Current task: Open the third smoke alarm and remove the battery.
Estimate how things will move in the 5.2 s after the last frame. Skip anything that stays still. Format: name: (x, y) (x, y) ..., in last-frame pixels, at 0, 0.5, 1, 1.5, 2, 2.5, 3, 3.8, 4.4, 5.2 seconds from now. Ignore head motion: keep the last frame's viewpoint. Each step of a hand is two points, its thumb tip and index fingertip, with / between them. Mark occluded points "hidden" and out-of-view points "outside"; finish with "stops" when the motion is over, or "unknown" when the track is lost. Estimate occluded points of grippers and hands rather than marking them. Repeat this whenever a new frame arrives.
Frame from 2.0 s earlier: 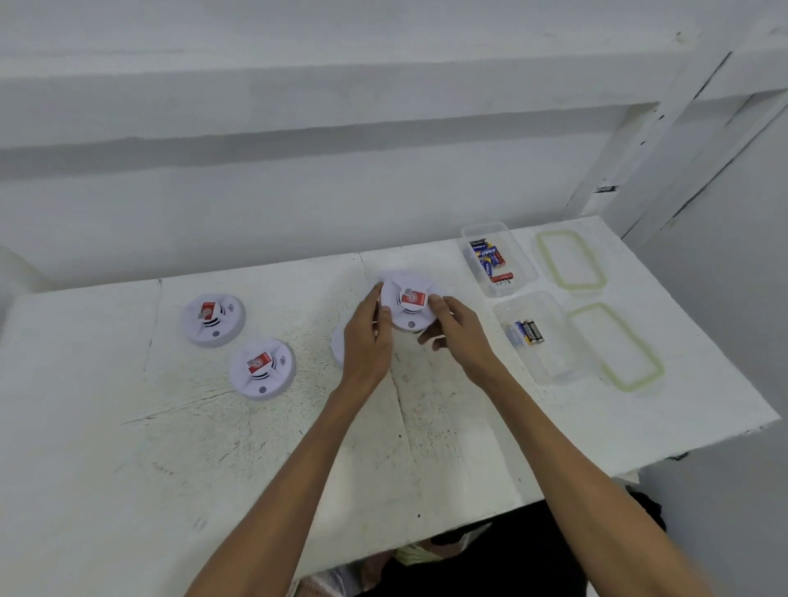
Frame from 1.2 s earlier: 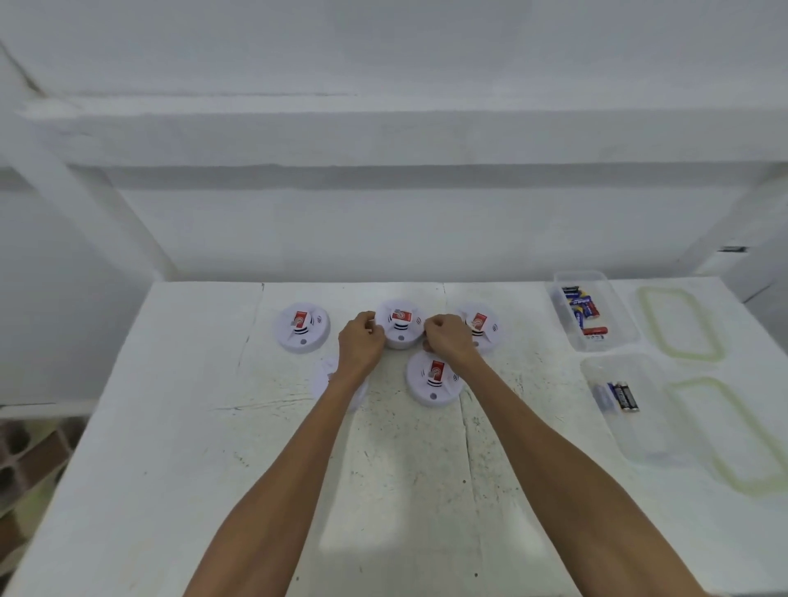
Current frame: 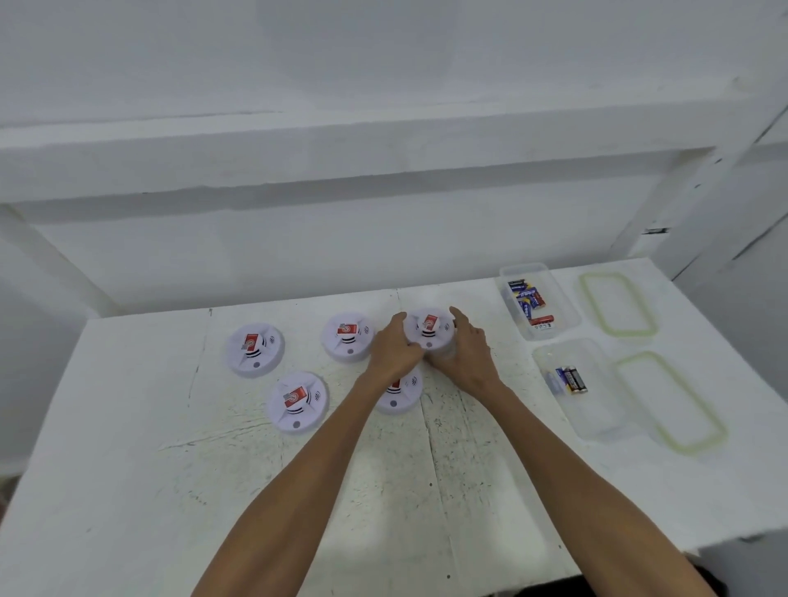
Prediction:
round white smoke alarm: (430, 329) (453, 342) (472, 403) (473, 408) (472, 410) (472, 411) (472, 409) (470, 412) (474, 413) (475, 407)
white smoke alarm cover plate: hidden (456, 337) (477, 398) (476, 403) (476, 404) (476, 406) (475, 403) (474, 408) (495, 385) (519, 392)
left hand: (417, 345)/(412, 321) (464, 383)/(430, 326) (491, 429)/(460, 379) (488, 436)/(458, 386) (489, 438)/(466, 391) (489, 438)/(465, 388) (496, 429)/(471, 389) (482, 439)/(474, 391) (494, 448)/(466, 382) (494, 434)/(461, 373)
right hand: (420, 347)/(439, 320) (484, 330)/(477, 352) (478, 400)/(496, 373) (468, 422)/(482, 386) (465, 425)/(480, 385) (466, 427)/(480, 371) (465, 421)/(477, 376) (457, 429)/(480, 390) (488, 406)/(502, 373) (510, 400)/(515, 380)

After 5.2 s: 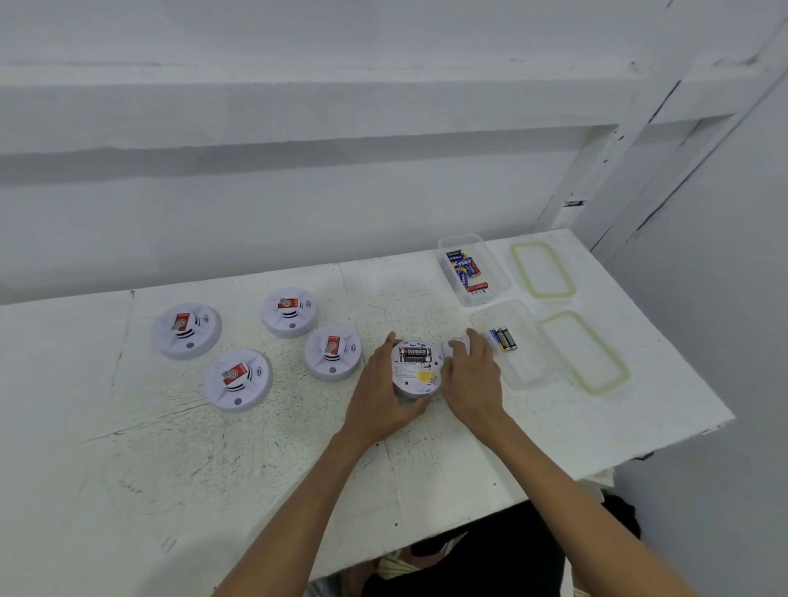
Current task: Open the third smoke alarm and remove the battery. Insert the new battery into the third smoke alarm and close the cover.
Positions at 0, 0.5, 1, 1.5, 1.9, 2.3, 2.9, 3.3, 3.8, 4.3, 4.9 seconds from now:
round white smoke alarm: (416, 368) (417, 361) (415, 360) (414, 359) (417, 358) (430, 354) stops
black AA battery: (415, 352) (429, 356) (426, 355) (427, 346) (429, 339) (508, 306) (499, 331) hidden hidden hidden hidden
black AA battery: (415, 358) (421, 358) (420, 356) (426, 354) (432, 352) (437, 350) (438, 350) (437, 350) (437, 348) (437, 347) (451, 351)
left hand: (434, 391)/(403, 338) (423, 385)/(396, 339) (430, 383)/(396, 336) (429, 385)/(396, 337) (445, 383)/(406, 345) (443, 379)/(429, 339) (446, 378)/(414, 332) stops
right hand: (448, 360)/(453, 342) (411, 374)/(432, 347) (433, 338)/(432, 338) (423, 347)/(433, 341) (427, 345)/(428, 336) (499, 308)/(502, 298) (501, 329)/(502, 325) (453, 341)/(450, 332) (443, 355)/(444, 345) (442, 364)/(434, 349) (449, 355)/(447, 344)

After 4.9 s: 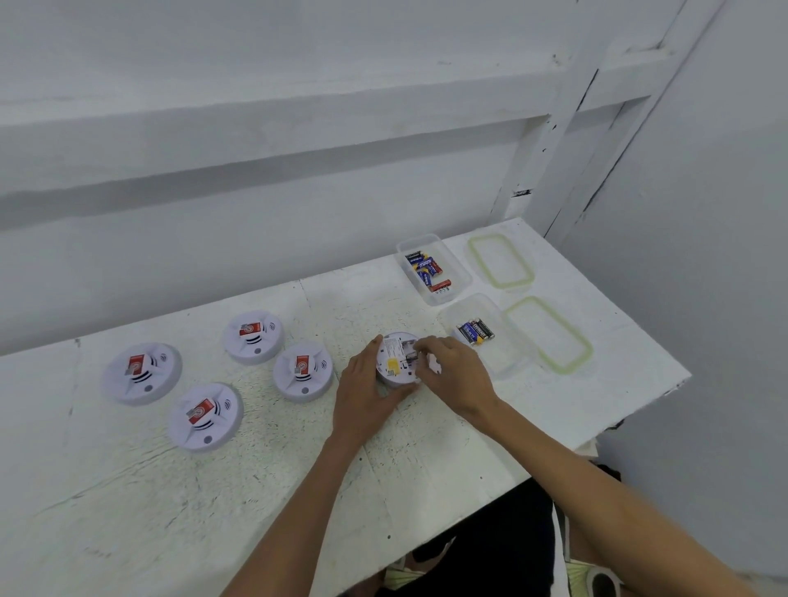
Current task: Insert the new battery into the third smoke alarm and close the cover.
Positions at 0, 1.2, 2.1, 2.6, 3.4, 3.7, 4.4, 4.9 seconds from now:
round white smoke alarm: (400, 359) (402, 359) (395, 351) stops
black AA battery: (421, 353) (479, 332) hidden hidden hidden hidden hidden hidden
blue and yellow AA battery: hidden hidden hidden hidden (417, 267) (406, 307) (410, 343) (410, 342)
left hand: (415, 383)/(380, 338) (418, 383)/(380, 338) (410, 373)/(366, 334) stops
right hand: (419, 358)/(417, 347) (482, 340)/(478, 336) (448, 280)/(440, 269) (430, 281)/(425, 252) (415, 281)/(414, 254) (406, 324)/(397, 293) (417, 335)/(402, 324) (403, 341)/(409, 329)

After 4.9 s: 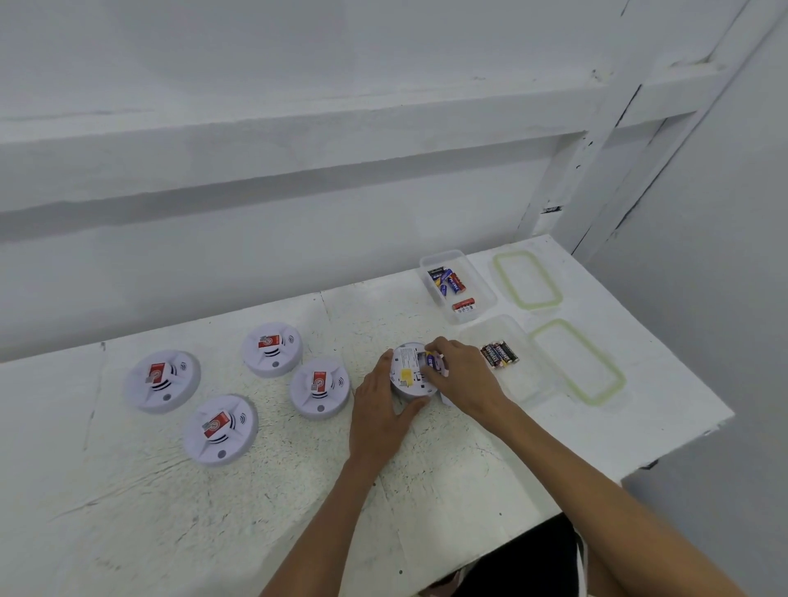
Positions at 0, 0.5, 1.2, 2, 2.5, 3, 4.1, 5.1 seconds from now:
blue and yellow AA battery: (431, 363) (432, 368) (431, 367) (432, 365) (431, 364) (431, 365) (411, 370) (404, 371)
blue and yellow AA battery: hidden hidden hidden hidden (447, 281) (454, 275) (417, 374) (410, 369)
left hand: (428, 392)/(395, 352) (430, 391)/(392, 354) (428, 389)/(396, 353) (427, 389)/(390, 350) (427, 390)/(390, 351) (428, 390)/(391, 351) (436, 412)/(406, 362) (426, 407)/(401, 363)
right hand: (423, 363)/(430, 349) (425, 363)/(432, 361) (457, 302)/(452, 295) (446, 272)/(448, 291) (444, 286)/(446, 285) (451, 285)/(456, 269) (425, 360)/(441, 345) (405, 388)/(408, 377)

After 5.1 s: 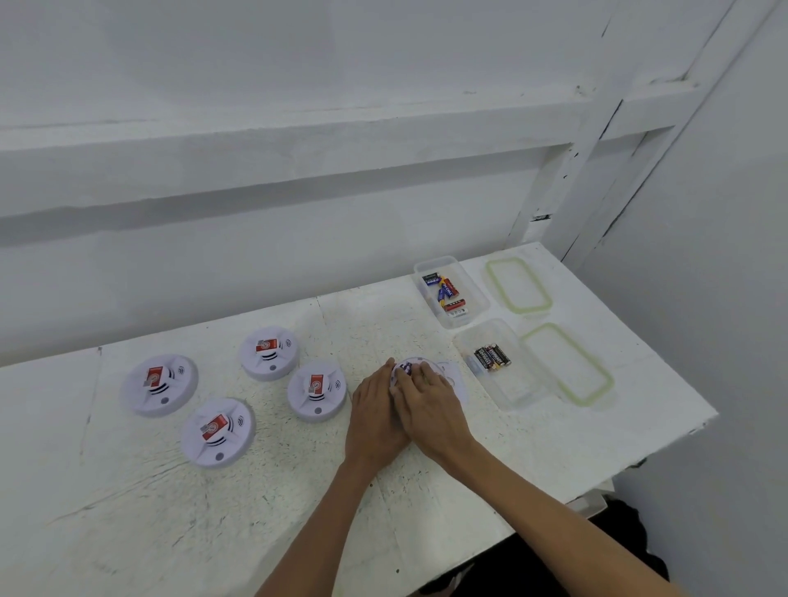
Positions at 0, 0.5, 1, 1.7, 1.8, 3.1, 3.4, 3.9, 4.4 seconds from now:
round white smoke alarm: (412, 380) (409, 382) (397, 372) (399, 377) (397, 377) (395, 375) (397, 375) (396, 379) (400, 381)
white smoke alarm cover plate: (452, 380) (446, 380) (441, 380) (443, 381) (442, 379) (442, 385) (442, 388) (405, 369) (402, 372)
blue and yellow AA battery: (399, 373) (395, 373) (382, 362) (385, 366) (382, 363) (385, 361) (386, 361) (380, 371) hidden
blue and yellow AA battery: (405, 370) (403, 377) (389, 366) (390, 371) (389, 368) (389, 367) (389, 367) (385, 376) hidden
left hand: (421, 408)/(396, 366) (433, 407)/(396, 359) (408, 403)/(371, 357) (421, 400)/(378, 356) (420, 400)/(390, 361) (414, 400)/(369, 355) stops
right hand: (400, 389)/(404, 379) (419, 384)/(420, 365) (431, 398)/(447, 364) (434, 394)/(450, 363) (434, 393)/(450, 364) (427, 406)/(458, 377) (418, 396)/(460, 368) (399, 389)/(421, 329) (401, 394)/(408, 331)

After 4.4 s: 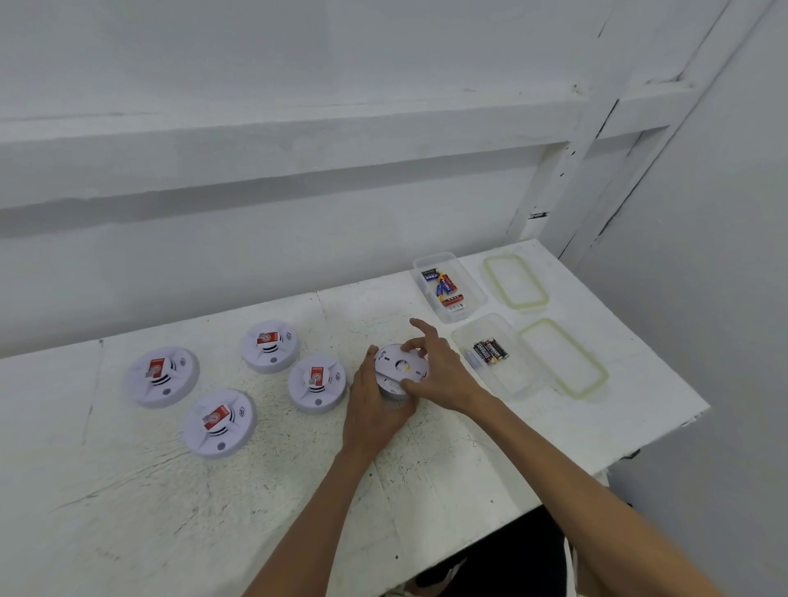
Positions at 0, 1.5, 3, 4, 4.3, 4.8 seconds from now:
left hand: (416, 394)/(373, 351) (427, 393)/(392, 355) (428, 395)/(381, 352) (428, 398)/(385, 353) (430, 402)/(385, 352) (429, 388)/(381, 350)
right hand: (400, 386)/(407, 324) (397, 391)/(394, 355) (398, 394)/(401, 354) (398, 392)/(416, 360) (399, 391)/(418, 361) (435, 375)/(423, 347)

